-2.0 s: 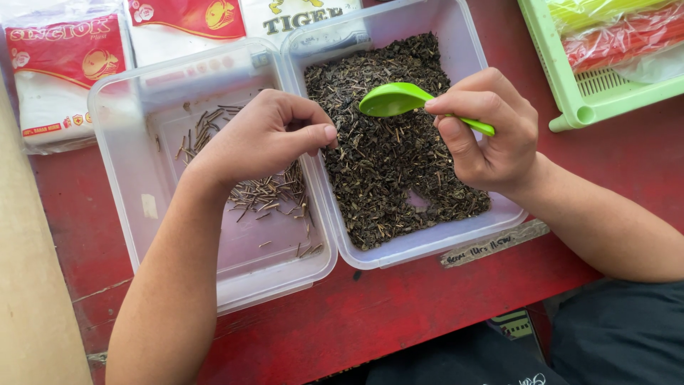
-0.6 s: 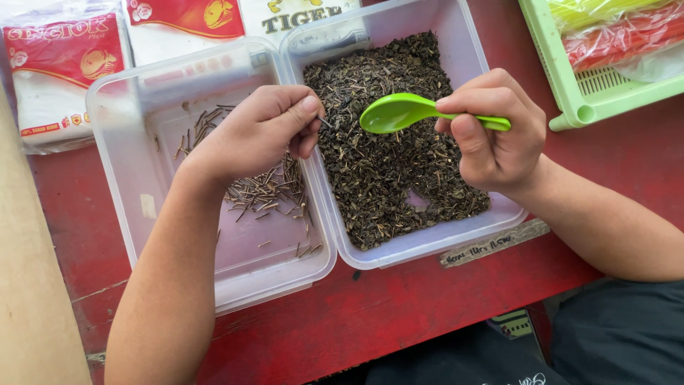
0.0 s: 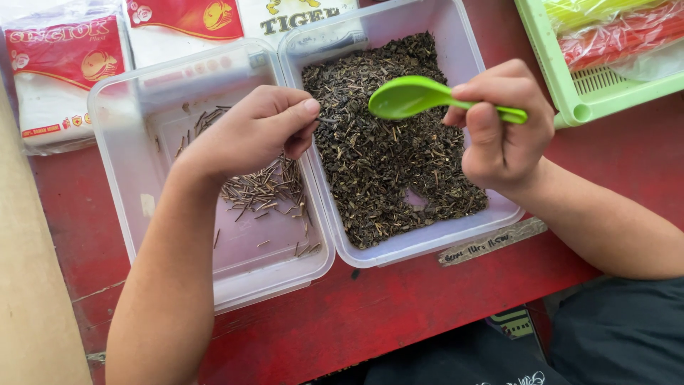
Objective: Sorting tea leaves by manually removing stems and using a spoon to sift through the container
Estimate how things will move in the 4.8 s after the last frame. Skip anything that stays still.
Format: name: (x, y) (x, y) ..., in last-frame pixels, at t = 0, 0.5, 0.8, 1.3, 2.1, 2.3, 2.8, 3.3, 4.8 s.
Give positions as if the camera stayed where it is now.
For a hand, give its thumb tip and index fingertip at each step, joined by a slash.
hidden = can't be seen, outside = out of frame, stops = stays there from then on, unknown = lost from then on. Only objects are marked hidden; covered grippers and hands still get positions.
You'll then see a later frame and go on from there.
green plastic spoon: (436, 96) (439, 88) (417, 101) (408, 102) (421, 100) (435, 93) (440, 79) (441, 101) (431, 97)
left hand: (319, 108)/(298, 145) (258, 160)/(257, 176) (303, 102)/(298, 119) (334, 101)/(312, 122) (339, 106)/(320, 124) (339, 107)/(321, 124) (331, 111)/(317, 128) stops
right hand: (484, 106)/(462, 94) (486, 95)/(465, 87) (441, 106)/(433, 98) (434, 134)/(416, 113) (443, 113)/(438, 102) (466, 116)/(456, 101) (443, 84)/(447, 80) (474, 108)/(465, 99) (452, 89)/(446, 88)

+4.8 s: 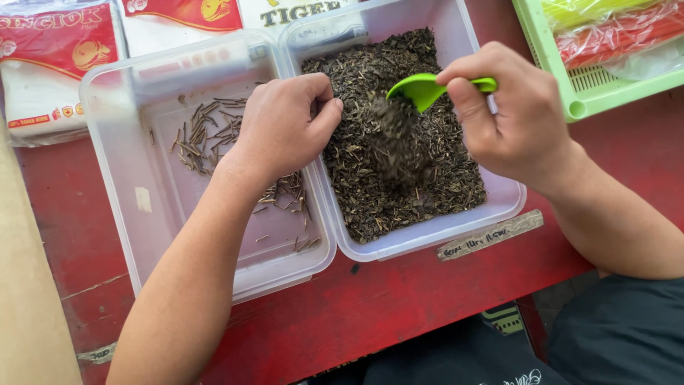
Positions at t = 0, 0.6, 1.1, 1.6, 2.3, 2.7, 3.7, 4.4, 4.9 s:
green plastic spoon: (434, 88) (456, 105) (451, 115) (443, 81) (420, 85) (428, 85) (424, 78) (428, 87) (437, 84)
left hand: (334, 102)/(319, 118) (337, 101)/(318, 117) (338, 100)/(319, 116) (337, 101)/(320, 116) (339, 101)/(320, 116) (341, 98)/(321, 118) (346, 130)/(339, 136) (257, 151)/(226, 173) (237, 153)/(242, 157)
right hand: (455, 79)/(449, 79) (458, 81)/(469, 85) (451, 92)/(464, 100) (460, 82)/(457, 80) (441, 66)/(436, 71) (456, 44)/(445, 64) (460, 72)/(444, 73) (460, 96)/(449, 89) (479, 86)/(460, 81)

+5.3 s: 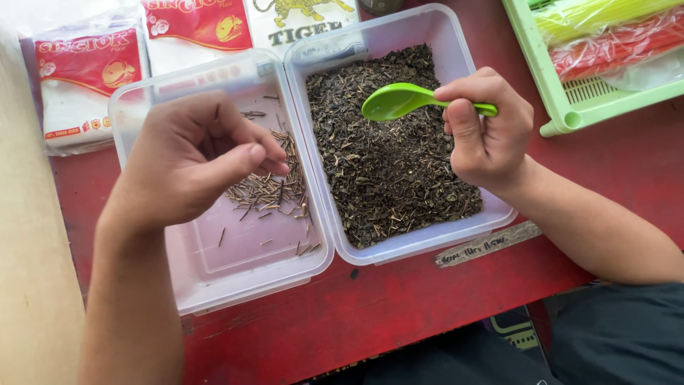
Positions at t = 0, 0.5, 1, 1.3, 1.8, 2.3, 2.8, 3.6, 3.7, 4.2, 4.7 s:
green plastic spoon: (420, 99) (420, 96) (411, 105) (412, 98) (423, 83) (444, 105) (428, 82) (435, 106) (439, 127) (417, 109) (418, 85)
left hand: (265, 148)/(246, 158) (323, 156)/(304, 151) (248, 162)/(262, 160) (293, 133)/(284, 145) (337, 100)/(326, 108) (340, 106)/(327, 116) (342, 109)/(327, 117) (342, 111)/(325, 120) (343, 111)/(326, 121) (332, 98)/(324, 112) (337, 102)/(322, 114)
right hand: (459, 100)/(443, 96) (457, 95)/(439, 93) (454, 103)/(431, 90) (423, 110)/(421, 101) (436, 76)/(429, 74) (448, 78)/(456, 88) (433, 86)/(433, 77) (440, 102)/(452, 103) (438, 111)/(449, 111) (423, 95)/(416, 98) (427, 97)/(415, 82)

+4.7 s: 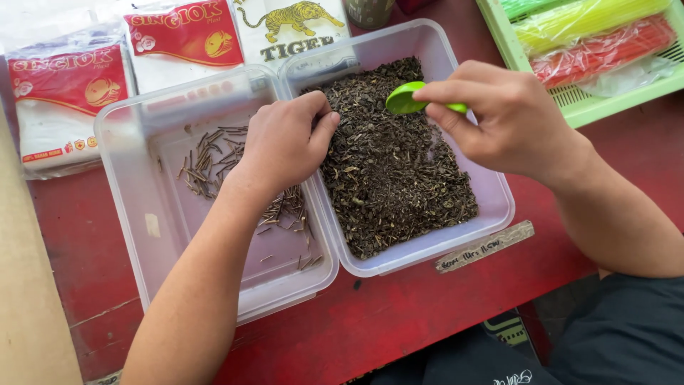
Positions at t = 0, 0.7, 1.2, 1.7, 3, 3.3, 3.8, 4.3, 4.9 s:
green plastic spoon: (419, 98) (463, 201) (401, 204) (394, 208) (405, 188) (406, 187) (411, 181) (423, 144) (462, 122)
left hand: (335, 115)/(319, 127) (335, 115)/(318, 128) (331, 110)/(320, 123) (335, 115)/(323, 126) (341, 173)/(354, 162) (343, 170)/(349, 165) (348, 156)/(354, 153) (361, 145)/(358, 138) (363, 139)/(369, 126)
right hand: (427, 110)/(416, 95) (463, 184)/(477, 197) (406, 194)/(410, 204) (396, 204)/(401, 210) (410, 180)/(409, 184) (410, 181)/(406, 184) (416, 174)/(415, 180) (447, 127)/(447, 133) (506, 90)/(492, 102)

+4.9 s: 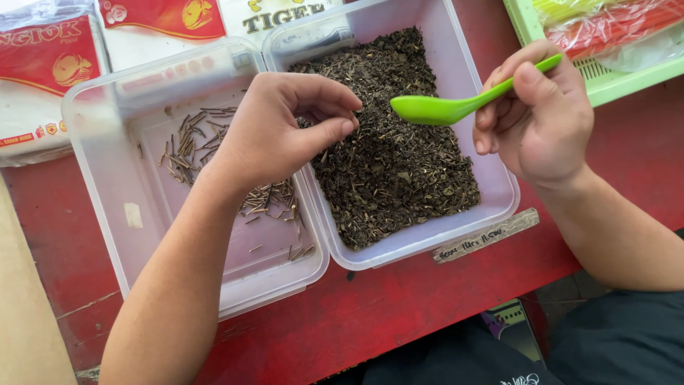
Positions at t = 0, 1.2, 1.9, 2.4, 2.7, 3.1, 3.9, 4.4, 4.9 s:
green plastic spoon: (467, 105) (450, 134) (443, 120) (429, 151) (414, 151) stops
left hand: (355, 125)/(362, 111) (347, 123)/(356, 118) (321, 106)/(308, 116) (259, 161)/(231, 190) (298, 159)/(300, 167) (328, 158)/(321, 150) (349, 138)/(340, 140) (344, 143)/(344, 140) (338, 128)/(342, 131)
right hand: (518, 68)/(501, 82) (485, 139)/(487, 135) (473, 135)/(459, 123) (465, 149)/(446, 142) (448, 167)/(434, 156) (439, 172)/(426, 162) (444, 170)/(431, 159) stops

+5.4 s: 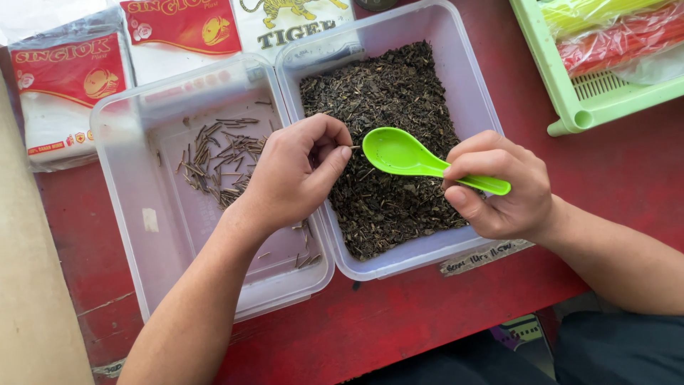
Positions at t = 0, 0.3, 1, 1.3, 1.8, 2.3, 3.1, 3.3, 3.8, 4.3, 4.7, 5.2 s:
green plastic spoon: (426, 163) (429, 158) (440, 166) (433, 174) (417, 183) (422, 183) (439, 164) (446, 168) (449, 128) (409, 151) (396, 188) (394, 186)
left hand: (348, 149)/(349, 147) (344, 141)/(352, 145) (329, 129)/(336, 148) (333, 143)/(301, 174) (261, 195)/(253, 210) (295, 104)/(275, 91) (349, 147)/(337, 153) (351, 151)/(334, 146) (339, 174)/(325, 157) (334, 167)/(316, 158) (343, 181)/(324, 158) (346, 183)/(325, 157)
right hand: (448, 188)/(444, 172) (466, 170)/(446, 162) (439, 174)/(462, 173) (463, 181)/(436, 162) (432, 196)/(425, 183) (441, 202)/(429, 184) (432, 179)/(429, 168) (449, 181)/(446, 165) (475, 119)/(455, 116) (425, 157)/(422, 154) (407, 195)/(401, 195) (406, 190)/(400, 191)

